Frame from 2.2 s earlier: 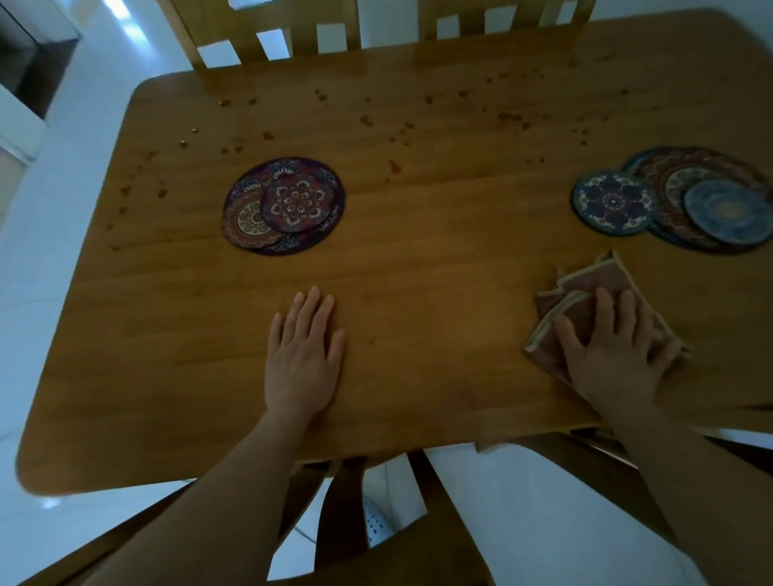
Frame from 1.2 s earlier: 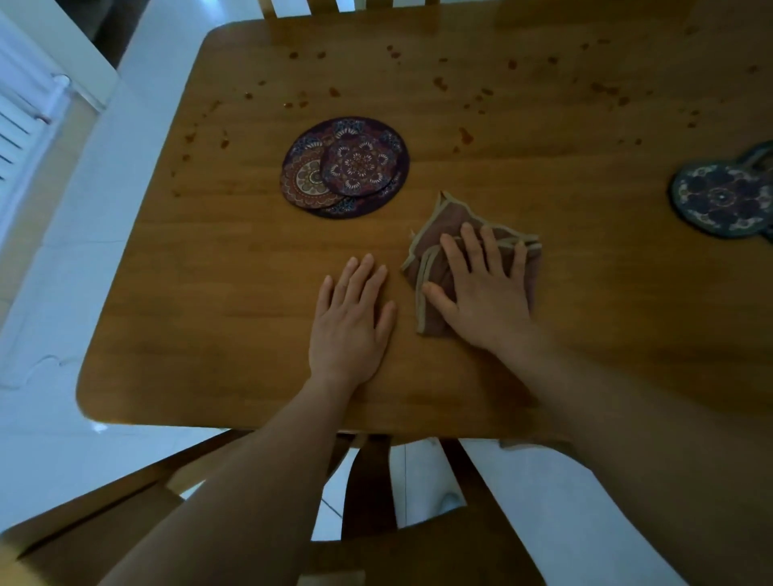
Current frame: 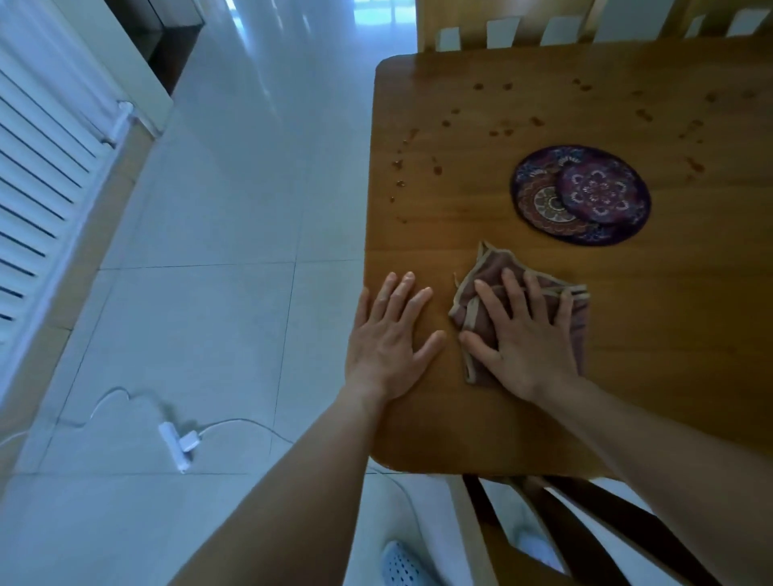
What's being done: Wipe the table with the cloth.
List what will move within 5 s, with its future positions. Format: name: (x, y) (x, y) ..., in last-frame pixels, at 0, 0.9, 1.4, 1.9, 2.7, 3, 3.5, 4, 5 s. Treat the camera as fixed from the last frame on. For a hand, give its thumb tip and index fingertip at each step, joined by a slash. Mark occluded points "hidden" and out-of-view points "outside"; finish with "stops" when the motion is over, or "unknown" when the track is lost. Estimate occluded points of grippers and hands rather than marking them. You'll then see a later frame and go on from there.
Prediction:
brown cloth with tan trim: (517, 317) (475, 228) (448, 207) (423, 205) (426, 117) (423, 121) (429, 92) (435, 189) (425, 194)
left hand: (444, 328)/(428, 283) (423, 272)/(421, 257) (455, 203)/(459, 208) (451, 232)/(466, 205) (464, 113)/(453, 114) (444, 74)/(435, 76) (449, 81)/(450, 64) (459, 195)/(473, 175) (443, 206)/(471, 185)
right hand: (464, 331)/(480, 279) (429, 227)/(459, 194) unknown

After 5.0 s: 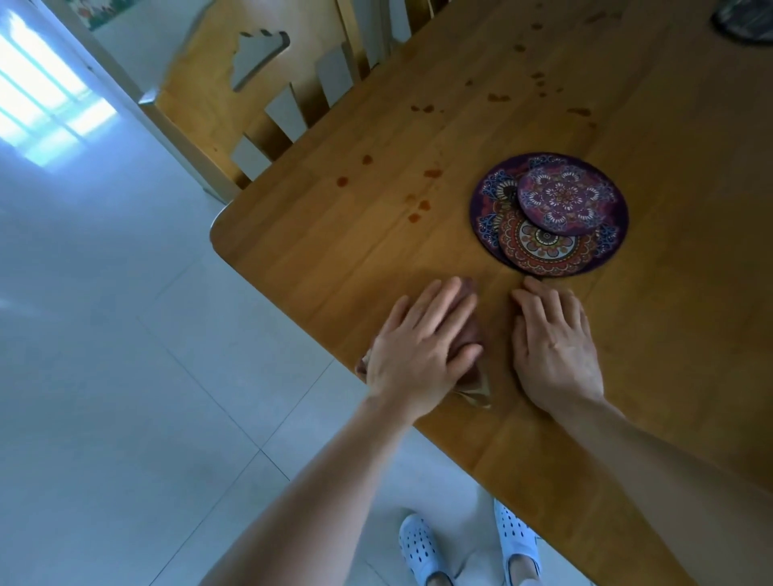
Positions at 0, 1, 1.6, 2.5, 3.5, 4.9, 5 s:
brown cloth with tan trim: (435, 344) (328, 253) (315, 177) (386, 288) (388, 262) (394, 266) (375, 257)
left hand: (475, 344)/(466, 295) (361, 243)/(340, 216) (331, 144)/(332, 145) (419, 281)/(433, 283) (319, 225)/(308, 205) (304, 227)/(304, 212) (271, 210)/(270, 195)
right hand: (525, 319)/(523, 295) (489, 299)/(476, 273) (474, 227)/(478, 211) (475, 226)/(477, 211) (416, 214)/(421, 198) (375, 255)/(395, 230) (353, 243)/(379, 217)

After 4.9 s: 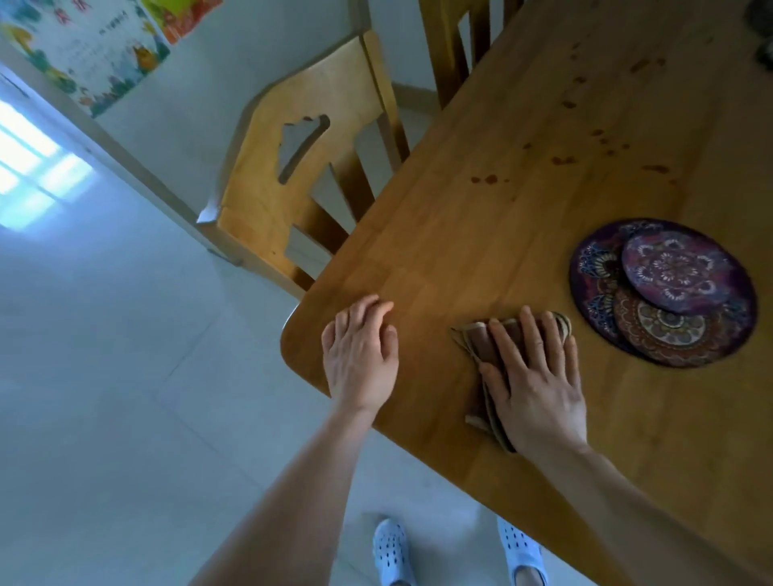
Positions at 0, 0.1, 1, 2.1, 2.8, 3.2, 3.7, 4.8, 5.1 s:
brown cloth with tan trim: (510, 369) (485, 359) (376, 381) (474, 373) (514, 216) (432, 175) (456, 267) (437, 223) (458, 184)
left hand: (388, 327)/(382, 307) (346, 310)/(339, 290) (346, 309)/(338, 276) (408, 313)/(391, 277) (397, 223)/(398, 204) (399, 208)/(395, 190) (411, 234)/(409, 210) (394, 196)/(404, 201) (415, 159)/(417, 170)
right hand: (489, 360)/(497, 322) (461, 347)/(475, 309) (353, 376)/(359, 338) (439, 352)/(485, 316) (503, 202)/(534, 186) (411, 168)/(426, 146) (437, 264)/(456, 232) (420, 200)/(468, 207) (444, 160)/(495, 170)

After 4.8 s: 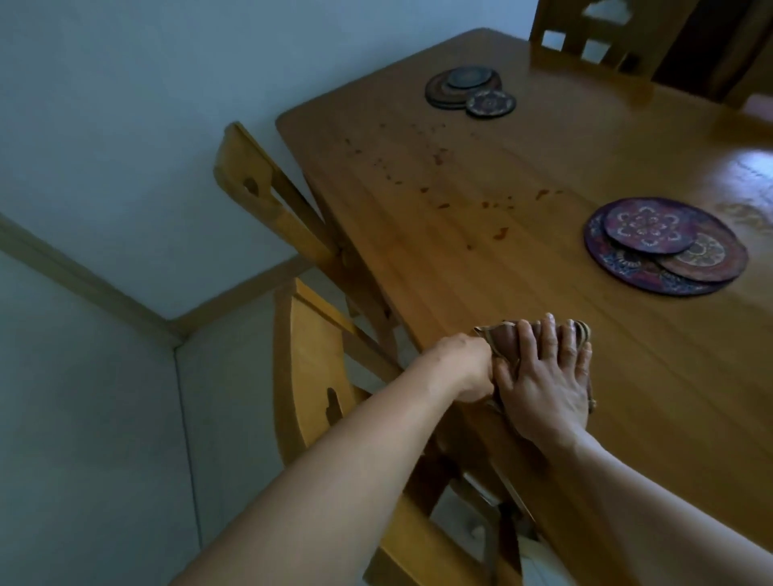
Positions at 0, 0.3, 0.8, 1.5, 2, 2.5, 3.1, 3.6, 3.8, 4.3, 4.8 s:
brown cloth with tan trim: (531, 356) (495, 315) (486, 284) (441, 226) (481, 237) (533, 218) (457, 191) (508, 198) (474, 184) (429, 239) (502, 200)
left hand: (492, 378)/(485, 372) (465, 333)/(464, 340) (424, 235)/(428, 229) (406, 226)/(404, 215) (407, 223)/(405, 213) (408, 227)/(404, 214) (405, 225)/(403, 213) (395, 221)/(402, 209) (401, 217)/(404, 208) (403, 207)/(401, 206) (406, 224)/(404, 213)
right hand: (500, 356)/(524, 321) (467, 311)/(496, 281) (471, 272)/(487, 253) (431, 217)/(445, 203) (469, 226)/(495, 214) (527, 219)/(548, 206) (449, 200)/(456, 181) (506, 205)/(512, 185) (468, 189)/(475, 173) (435, 252)/(422, 236) (493, 208)/(500, 190)

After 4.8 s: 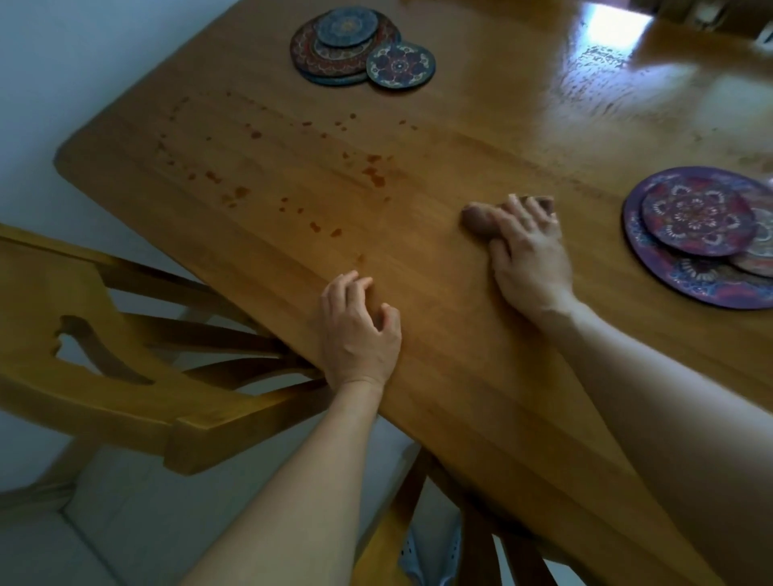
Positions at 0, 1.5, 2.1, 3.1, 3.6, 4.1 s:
brown cloth with tan trim: (504, 224) (474, 274) (349, 210) (310, 239) (431, 160) (263, 172)
left hand: (385, 303)/(369, 281) (274, 264)/(265, 253) (230, 239)/(220, 229) (233, 232)/(220, 227) (240, 235)/(220, 229) (243, 239)/(221, 230)
right hand: (497, 239)/(492, 207) (464, 295)/(476, 258) (319, 220)/(358, 195) (311, 263)/(310, 235) (413, 166)/(442, 155) (268, 179)/(260, 163)

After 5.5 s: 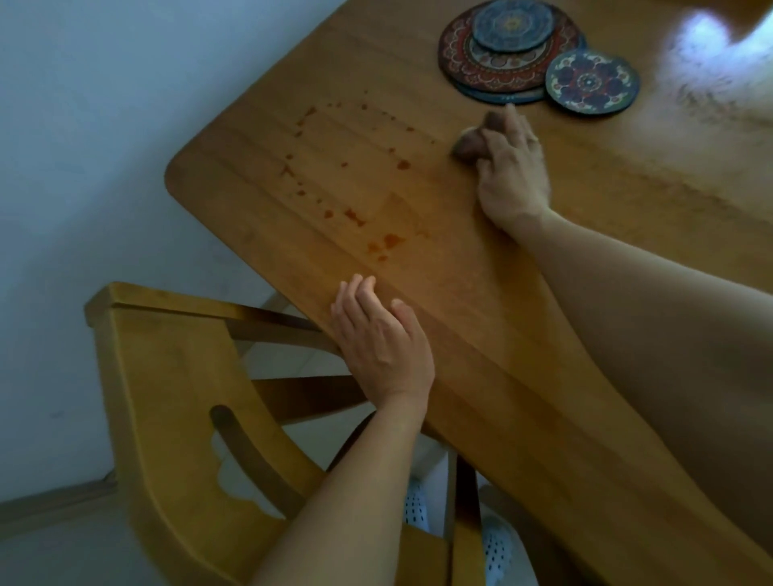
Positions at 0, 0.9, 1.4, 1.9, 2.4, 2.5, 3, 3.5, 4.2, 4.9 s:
brown cloth with tan trim: (488, 141) (510, 237) (488, 209) (593, 281) (444, 250) (444, 282) (592, 219) (377, 218) (416, 123) (432, 120)
left hand: (392, 301)/(372, 282) (383, 293)/(375, 294) (385, 292)/(371, 288) (388, 292)/(371, 287) (387, 289)/(371, 280) (385, 288)/(369, 277) (389, 290)/(369, 272) (267, 149)/(263, 146) (257, 168)/(243, 159) (254, 166)/(242, 159)
right hand: (486, 157)/(484, 129) (532, 199)/(507, 185) (475, 225)/(499, 184) (597, 311)/(606, 261) (442, 272)/(433, 231) (448, 306)/(437, 262) (573, 234)/(606, 201) (381, 239)/(390, 199) (408, 134)/(433, 106) (434, 129)/(452, 100)

